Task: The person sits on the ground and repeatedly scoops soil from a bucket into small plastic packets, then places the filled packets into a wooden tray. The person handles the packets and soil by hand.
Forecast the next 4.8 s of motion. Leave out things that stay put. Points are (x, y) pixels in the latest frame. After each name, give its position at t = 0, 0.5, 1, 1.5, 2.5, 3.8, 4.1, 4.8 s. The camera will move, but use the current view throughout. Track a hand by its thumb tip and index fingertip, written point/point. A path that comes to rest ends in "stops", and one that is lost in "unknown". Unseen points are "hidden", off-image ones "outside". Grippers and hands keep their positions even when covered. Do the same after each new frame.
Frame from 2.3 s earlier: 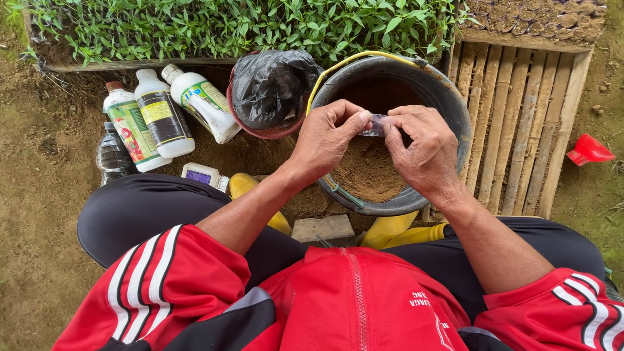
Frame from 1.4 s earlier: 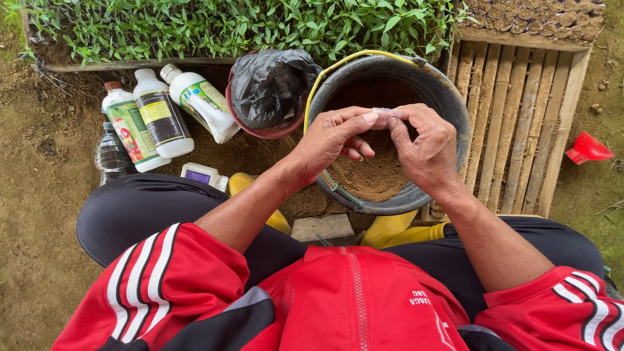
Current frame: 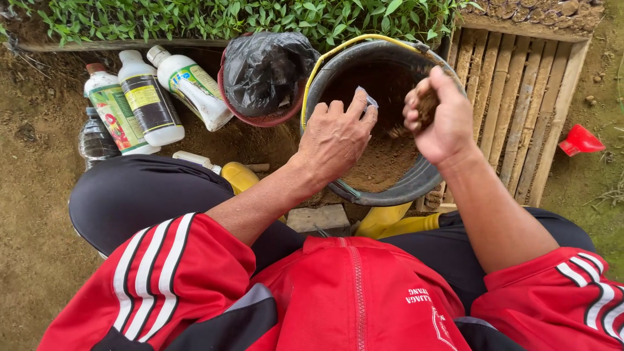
small clear plastic packet: (371, 101) (384, 108) (383, 109) (375, 102) (378, 113) (377, 94) (371, 95) (370, 100)
left hand: (362, 126)/(371, 105) (376, 128)/(385, 117) (376, 126)/(381, 123) (368, 126)/(376, 112) (364, 125)/(371, 127) (369, 120)/(381, 101) (365, 122)/(375, 105) (363, 121)/(369, 114)
right hand: (432, 71)/(421, 95) (449, 53)/(422, 87) (440, 65)/(417, 101) (384, 115)/(379, 113) (432, 75)/(405, 80) (350, 170)/(356, 167) (385, 133)/(379, 128) (405, 110)/(378, 99)

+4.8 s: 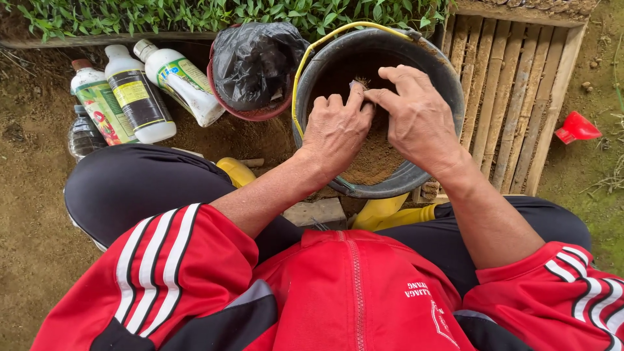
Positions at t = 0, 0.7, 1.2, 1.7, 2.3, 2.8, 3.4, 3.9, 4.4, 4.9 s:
small clear plastic packet: (362, 92) (363, 106) (380, 94) (389, 97) (391, 97) (373, 111) (367, 117) (361, 94) (352, 92) (373, 102)
left hand: (356, 113)/(362, 106) (358, 128)/(361, 115) (359, 95)/(368, 73) (360, 94)/(362, 93) (365, 103)/(380, 75) (353, 81)/(377, 108) (371, 92)/(382, 101) (352, 68)/(368, 93) (338, 57)/(362, 94) (360, 69)/(380, 108)
right hand: (397, 101)/(370, 90) (360, 114)/(351, 89) (377, 100)/(370, 82) (385, 101)/(381, 77) (390, 104)/(390, 73) (379, 117)/(367, 88) (378, 119)/(373, 80) (346, 164)/(352, 143) (446, 47)/(435, 83) (446, 33)/(424, 80)

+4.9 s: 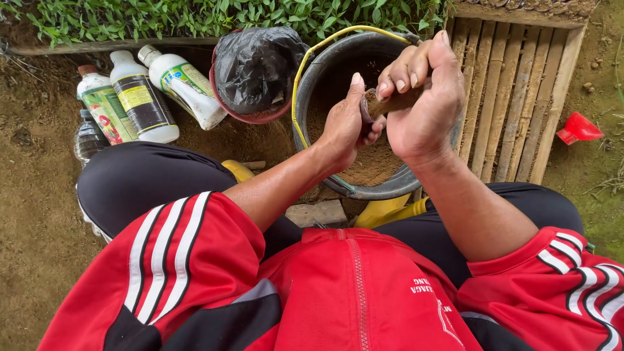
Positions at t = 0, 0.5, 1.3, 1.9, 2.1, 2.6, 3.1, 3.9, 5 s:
small clear plastic packet: (371, 105) (372, 105) (359, 98) (366, 133) (366, 141) (381, 155) (470, 108) hidden hidden
left hand: (357, 73)/(378, 110) (363, 68)/(379, 106) (354, 58)/(365, 96) (361, 79)/(377, 125) (368, 84)/(379, 136) (387, 102)/(399, 143) (412, 102)/(402, 117) (388, 102)/(386, 116) (387, 102)/(384, 118)
right hand: (439, 37)/(419, 83) (449, 36)/(427, 80) (388, 104)/(364, 85) (381, 139)/(363, 115) (377, 147)/(365, 126) (394, 155)/(387, 141) (476, 116)/(470, 113) (455, 141)/(447, 140) (454, 143)/(438, 139)

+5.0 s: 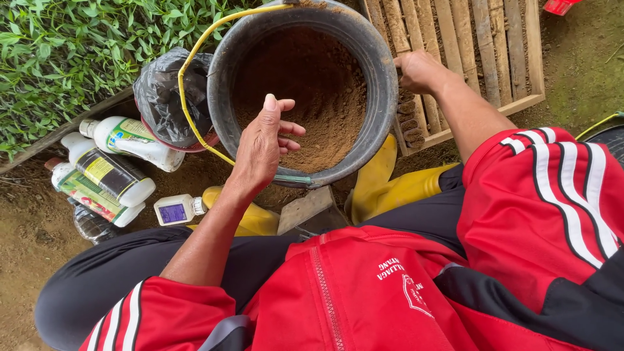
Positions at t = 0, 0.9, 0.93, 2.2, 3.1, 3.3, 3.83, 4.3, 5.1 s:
small clear plastic packet: hidden hidden hidden hidden (173, 112) (258, 121) (270, 88) (271, 92) (262, 100)
left hand: (268, 98)/(298, 104) (269, 139)/(270, 111) (266, 137)/(265, 115) (204, 82)/(209, 82) (143, 109)/(151, 114) (229, 115)/(234, 114) (225, 101)/(234, 93) (233, 106)/(239, 95) (238, 108)/(248, 91)

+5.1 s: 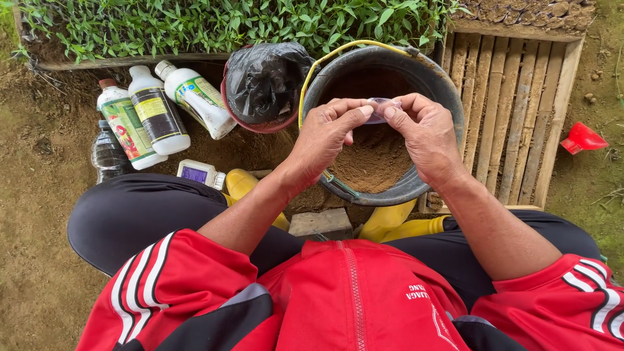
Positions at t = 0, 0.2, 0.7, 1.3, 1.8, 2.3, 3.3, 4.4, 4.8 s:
small clear plastic packet: (379, 110) (381, 109) (378, 112) (377, 114) (379, 110) (358, 110) (368, 119) stops
left hand: (369, 107)/(374, 98) (369, 111)/(375, 101) (368, 110)/(375, 102) (372, 106)/(379, 106) (383, 113)/(376, 109) (359, 147)/(360, 118) (359, 150)/(364, 140) (354, 139)/(364, 124) (352, 140)/(361, 130)
right hand: (384, 106)/(384, 105) (384, 107)/(384, 106) (385, 108)/(383, 107) (382, 106)/(379, 107) (384, 108)/(384, 101) (348, 142)/(364, 115) (413, 76)/(395, 103) (351, 170)/(351, 162) (396, 100)/(383, 94)

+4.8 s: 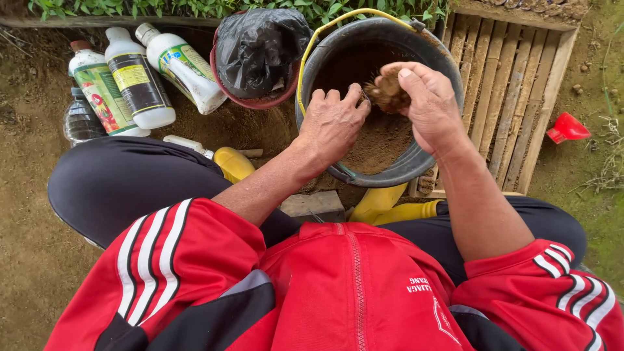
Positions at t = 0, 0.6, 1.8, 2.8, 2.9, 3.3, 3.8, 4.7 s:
small clear plastic packet: (366, 98) (363, 98) (362, 96) (383, 85) (382, 80) (372, 96) (372, 98) (368, 88)
left hand: (351, 119)/(360, 109) (349, 119)/(361, 96) (348, 113)/(356, 103) (368, 90)/(382, 66) (360, 75)/(368, 64) (357, 74)/(376, 88) (373, 71)/(376, 93) (371, 63)/(382, 82)
right hand: (401, 77)/(387, 70) (387, 112)/(364, 95) (378, 93)/(367, 83) (364, 87)/(363, 77) (364, 86)/(363, 77) (357, 105)/(354, 93) (390, 103)/(376, 81) (339, 142)/(351, 146)

